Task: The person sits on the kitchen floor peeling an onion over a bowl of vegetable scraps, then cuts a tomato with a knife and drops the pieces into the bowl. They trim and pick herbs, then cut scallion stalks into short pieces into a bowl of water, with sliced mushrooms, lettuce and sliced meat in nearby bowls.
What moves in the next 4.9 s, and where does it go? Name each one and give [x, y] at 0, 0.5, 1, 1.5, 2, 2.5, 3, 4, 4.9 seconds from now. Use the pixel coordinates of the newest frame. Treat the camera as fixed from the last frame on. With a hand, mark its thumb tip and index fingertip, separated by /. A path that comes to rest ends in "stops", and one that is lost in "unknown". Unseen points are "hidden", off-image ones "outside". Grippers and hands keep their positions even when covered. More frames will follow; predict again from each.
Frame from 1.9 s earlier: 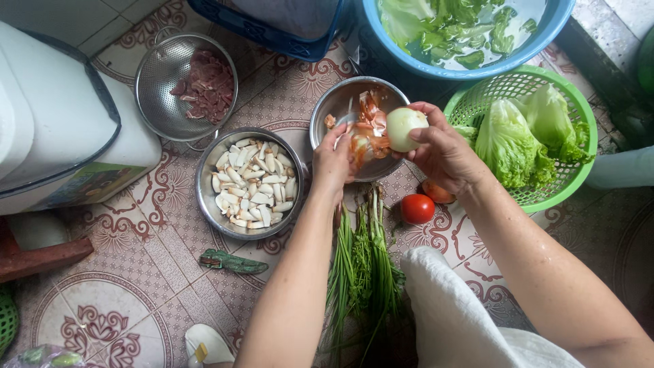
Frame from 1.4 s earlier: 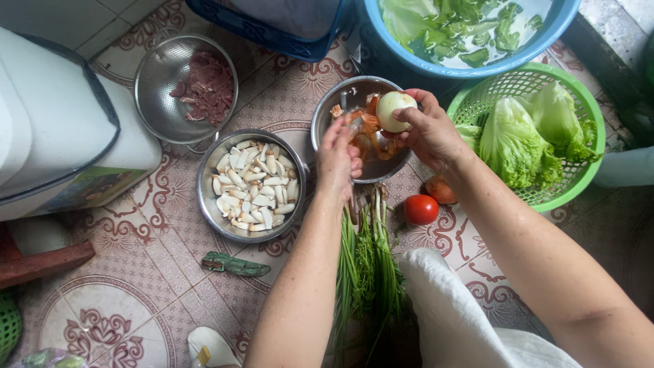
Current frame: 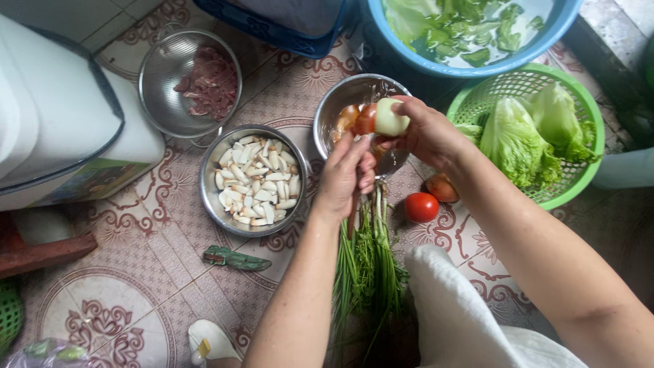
onion: [388, 117] [400, 120] [426, 115] [406, 122] [409, 128] [409, 127] [411, 129] [410, 132] [408, 135]
small knife with wooden handle: [366, 138] [372, 126] [357, 134] [378, 137] [385, 140] [394, 144] [342, 129] hidden [358, 217]
left hand: [366, 142]/[368, 122] [374, 132]/[379, 122] [353, 145]/[335, 129] [381, 139]/[383, 118] [367, 143]/[348, 115] [398, 150]/[391, 119] [346, 129]/[341, 118] [345, 136]/[336, 127] [377, 135]/[381, 122]
right hand: [396, 107]/[385, 102] [404, 112]/[394, 109] [446, 97]/[414, 102] [413, 121]/[405, 102] [416, 150]/[413, 103] [396, 153]/[416, 105] [402, 156]/[423, 107] [409, 150]/[420, 106] [407, 155]/[413, 116]

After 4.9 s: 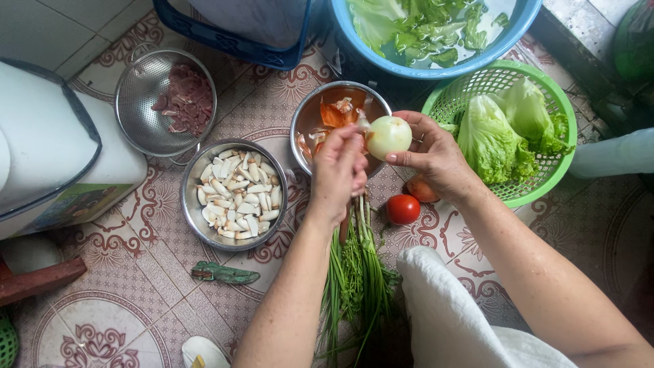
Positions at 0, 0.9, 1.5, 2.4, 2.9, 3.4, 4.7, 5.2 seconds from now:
onion: [388, 138] [388, 140] [396, 137] [398, 135] [406, 133] [402, 131] [394, 144] [386, 150]
small knife with wooden handle: [345, 223] [344, 224] [356, 193] [378, 138] [382, 143] [387, 148] [378, 167] [374, 165]
left hand: [357, 140]/[362, 126] [358, 145]/[359, 129] [366, 141]/[365, 116] [381, 150]/[378, 127] [362, 155]/[348, 131] [389, 158]/[379, 123] [379, 178]/[372, 137] [375, 172]/[374, 137]
right hand: [388, 158]/[393, 118] [391, 161]/[397, 119] [400, 157]/[408, 114] [397, 159]/[410, 115] [411, 159]/[411, 106] [393, 159]/[414, 110] [381, 170]/[390, 120] [375, 177]/[385, 126]

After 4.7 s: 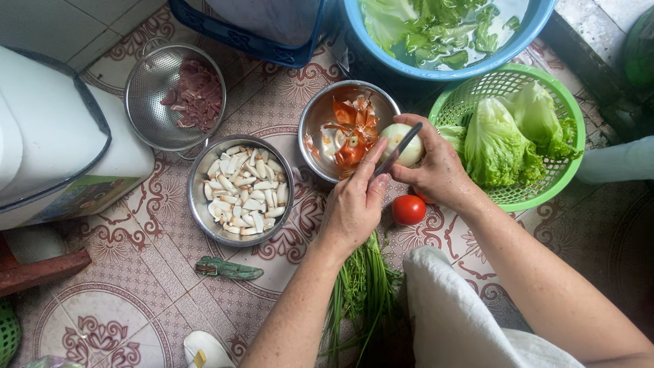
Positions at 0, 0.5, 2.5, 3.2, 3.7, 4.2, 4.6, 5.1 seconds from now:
onion: [402, 144] [393, 150] hidden [465, 46] stops
onion: [424, 197] [424, 197] [424, 197] [400, 161] [369, 154] [375, 145] [391, 149] [398, 132]
small knife with wooden handle: [384, 167] [380, 164] hidden hidden [378, 162] [376, 146] [346, 121] [396, 149]
left hand: [386, 178]/[379, 136] [382, 171]/[381, 137] [309, 242]/[286, 221] [349, 213]/[340, 183] [380, 169]/[367, 136] [376, 151]/[381, 138] [344, 129]/[353, 117] [402, 153]/[392, 125]
right hand: [386, 170]/[397, 120] [381, 177]/[392, 126] [426, 116]/[432, 106] [418, 184]/[414, 139] [377, 172]/[380, 130] [379, 174]/[382, 124] [413, 124]/[405, 120] [421, 105]/[410, 123]

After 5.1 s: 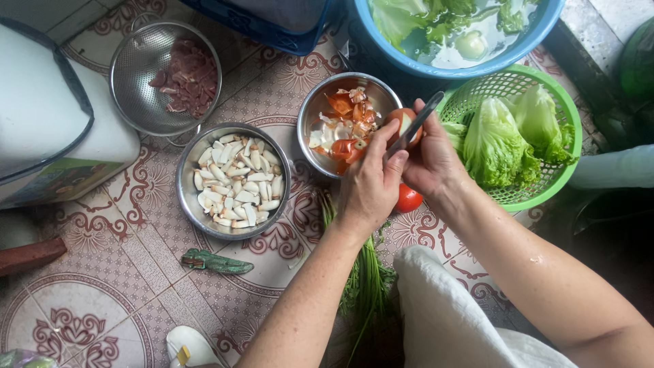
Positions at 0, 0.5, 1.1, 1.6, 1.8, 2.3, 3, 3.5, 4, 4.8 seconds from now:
onion: [403, 128] [403, 143] [402, 143] [402, 117] [399, 124] [399, 139] [396, 150] [413, 123] [404, 134] [405, 128]
small knife with wooden handle: [396, 146] [339, 118] [341, 121] [400, 140] [397, 139] [344, 119] [350, 123] [343, 126] [380, 141] [391, 139]
left hand: [402, 151]/[393, 122] [340, 119]/[339, 109] [342, 126]/[343, 112] [397, 155]/[388, 123] [397, 148]/[392, 125] [345, 127]/[350, 116] [348, 131]/[350, 122] [346, 137]/[339, 127] [380, 152]/[378, 121] [389, 153]/[381, 124]
right hand: [422, 103]/[410, 121] [414, 111]/[397, 120] [415, 115]/[404, 120] [425, 98]/[400, 110] [419, 103]/[404, 113] [412, 113]/[395, 123] [403, 129]/[387, 130] [418, 112]/[412, 104] [407, 126]/[397, 112] [422, 112]/[401, 118]

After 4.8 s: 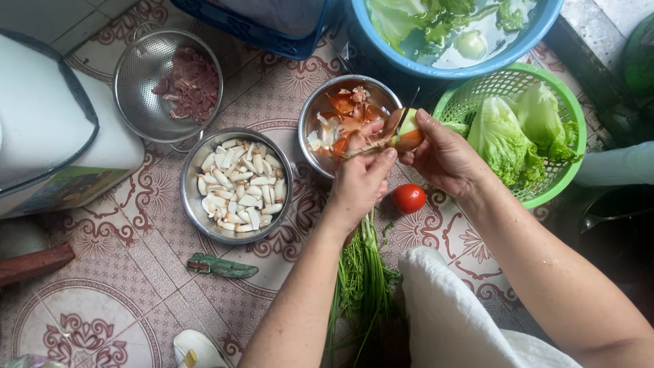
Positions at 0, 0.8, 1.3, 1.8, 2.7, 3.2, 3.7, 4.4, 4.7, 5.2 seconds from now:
onion: [406, 129] [400, 130] [407, 122] [406, 128] [410, 139] [392, 149] [403, 128] [422, 125] [407, 133] [419, 133]
small knife with wooden handle: [392, 140] [351, 161] [353, 156] [353, 149] [352, 136] [332, 131] [392, 140] [336, 135] [386, 135] [342, 135]
left hand: [390, 155]/[382, 126] [351, 148]/[357, 146] [349, 147]/[350, 152] [383, 159]/[365, 122] [352, 145]/[350, 126] [330, 133]/[323, 121] [395, 151]/[389, 119] [341, 139]/[339, 122] [388, 144]/[392, 123] [341, 143]/[336, 131]
right hand: [423, 113]/[402, 119] [413, 131]/[399, 103] [408, 124]/[410, 98] [403, 138]/[405, 108] [420, 160]/[413, 110] [405, 164]/[389, 125] [398, 149]/[400, 109] [428, 147]/[426, 99] [404, 141]/[406, 108] [422, 149]/[424, 112]

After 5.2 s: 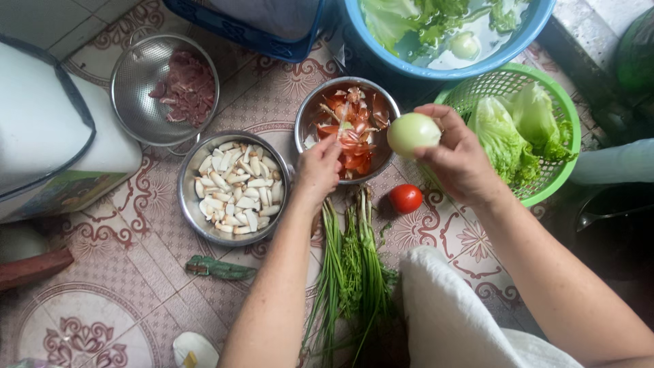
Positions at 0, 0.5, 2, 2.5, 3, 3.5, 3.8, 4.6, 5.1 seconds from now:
small knife with wooden handle: [338, 138] [348, 143] [362, 133] [396, 156] [349, 135] [399, 144] [395, 147] [338, 130] [390, 149]
left hand: [338, 146]/[333, 134] [351, 151]/[335, 129] [363, 140]/[355, 134] [400, 164]/[402, 124] [348, 140]/[341, 122] [403, 153]/[395, 115] [398, 153]/[396, 118] [338, 137]/[334, 115] [393, 160]/[391, 121]
right hand: [417, 150]/[419, 114] [430, 121]/[401, 129] [431, 119]/[422, 106] [430, 105]/[407, 124] [431, 106]/[410, 105] [423, 128]/[413, 101] [422, 135]/[418, 103] [406, 155]/[410, 106] [410, 163]/[424, 112]

